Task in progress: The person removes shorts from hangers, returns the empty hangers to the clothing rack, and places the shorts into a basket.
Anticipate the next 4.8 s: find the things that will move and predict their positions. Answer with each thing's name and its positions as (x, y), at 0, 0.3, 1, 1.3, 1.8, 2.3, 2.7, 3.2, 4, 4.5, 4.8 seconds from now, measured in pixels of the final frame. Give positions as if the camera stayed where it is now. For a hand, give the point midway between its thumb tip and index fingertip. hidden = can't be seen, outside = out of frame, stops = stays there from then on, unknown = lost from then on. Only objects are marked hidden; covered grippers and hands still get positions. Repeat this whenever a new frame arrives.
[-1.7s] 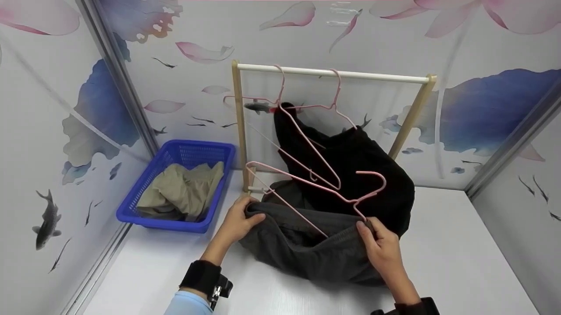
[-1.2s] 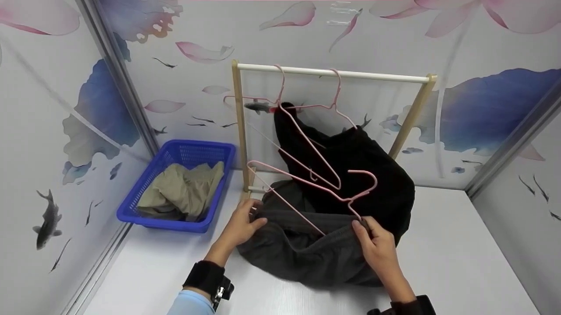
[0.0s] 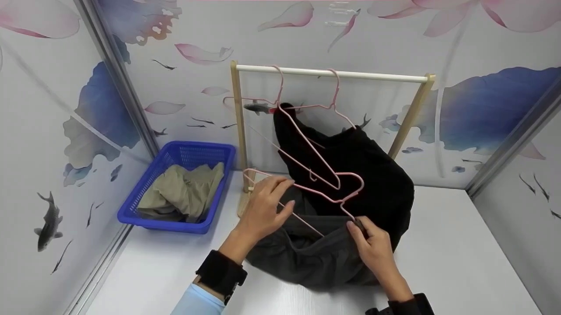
pink wire hanger: (323, 215) (320, 217) (315, 222) (313, 222) (309, 220) (302, 216) (296, 213) (291, 211) (286, 210) (283, 209) (281, 208)
left hand: (298, 191) (310, 194) (321, 204) (320, 208) (315, 205) (306, 200) (300, 197) (294, 195) (287, 193) (283, 192) (280, 190)
right hand: (353, 225) (350, 227) (346, 226) (345, 225) (346, 225) (347, 226) (350, 225) (355, 225) (360, 228) stops

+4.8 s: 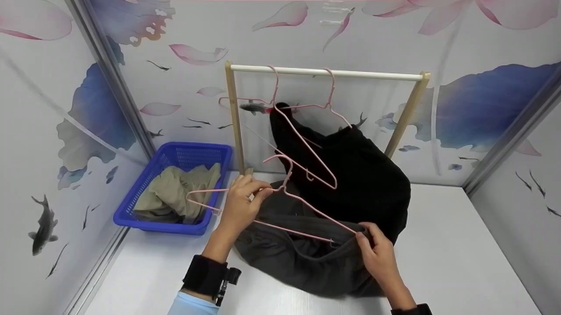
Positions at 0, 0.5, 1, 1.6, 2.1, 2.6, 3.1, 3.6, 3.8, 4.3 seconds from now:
pink wire hanger: (278, 208) (274, 206) (271, 205) (267, 205) (265, 202) (269, 202) (276, 204) (283, 207) (286, 208) (291, 209)
left hand: (276, 191) (273, 188) (270, 188) (266, 187) (264, 187) (267, 187) (275, 189) (283, 192) (286, 192) (291, 193)
right hand: (361, 228) (368, 227) (372, 226) (375, 225) (377, 225) (374, 229) (377, 228) (375, 223) (371, 227) (365, 238)

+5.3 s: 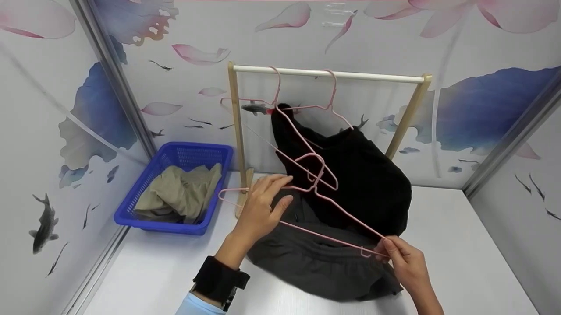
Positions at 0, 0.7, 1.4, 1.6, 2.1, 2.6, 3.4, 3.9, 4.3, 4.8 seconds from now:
pink wire hanger: (307, 211) (327, 208) (337, 212) (339, 212) (342, 212) (345, 207) (344, 183) (339, 172) (335, 164) (331, 151)
left hand: (296, 188) (291, 185) (287, 183) (286, 182) (284, 181) (283, 181) (278, 180) stops
right hand: (384, 243) (398, 246) (408, 252) (410, 252) (413, 252) (415, 248) (412, 231) (407, 222) (404, 214) (400, 199)

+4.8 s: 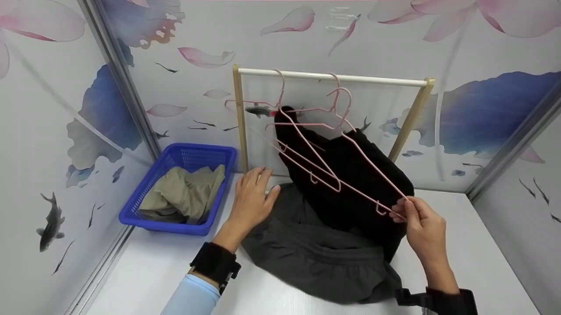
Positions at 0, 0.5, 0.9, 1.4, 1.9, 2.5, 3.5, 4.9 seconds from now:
pink wire hanger: (334, 153) (326, 136) (318, 131) (313, 136) (313, 137) stops
left hand: (280, 178) (282, 176) (285, 178) (286, 179) (287, 185) (286, 196) (300, 221) (329, 245)
right hand: (402, 202) (395, 182) (388, 174) (380, 176) (379, 182) (379, 198) (374, 226) (370, 237)

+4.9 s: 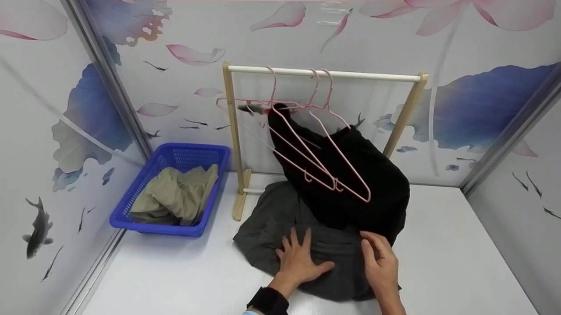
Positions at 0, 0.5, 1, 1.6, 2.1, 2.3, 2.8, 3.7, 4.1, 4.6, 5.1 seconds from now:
dark gray shorts: (311, 255) (311, 254) (310, 253) (306, 254) (299, 256) (296, 252) (296, 243) (277, 229) (265, 223) (253, 212) (240, 201)
left hand: (325, 243) (325, 247) (320, 251) (302, 253) (285, 240) (282, 235) (277, 227) (254, 211) (242, 207) (230, 197) (217, 187)
right hand: (365, 235) (369, 237) (368, 240) (363, 243) (360, 243) (362, 244) (360, 243) (341, 246) (336, 247) (328, 245) (322, 242)

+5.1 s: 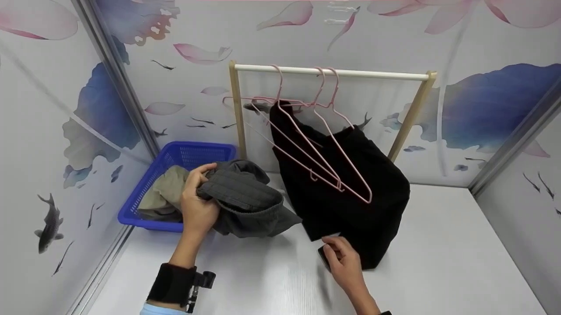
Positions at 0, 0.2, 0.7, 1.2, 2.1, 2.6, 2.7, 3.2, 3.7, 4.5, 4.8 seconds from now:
dark gray shorts: (245, 199) (240, 194) (221, 177) (205, 161) (187, 164) (179, 180) (178, 182) (185, 187) (182, 190) stops
left hand: (222, 185) (215, 180) (197, 158) (174, 143) (155, 142) (154, 170) (160, 173) (195, 185) (206, 194) (203, 208) (202, 203)
right hand: (327, 242) (326, 241) (321, 235) (318, 232) (315, 234) (317, 238) (317, 238) (316, 238) (315, 239) (320, 239) (322, 238)

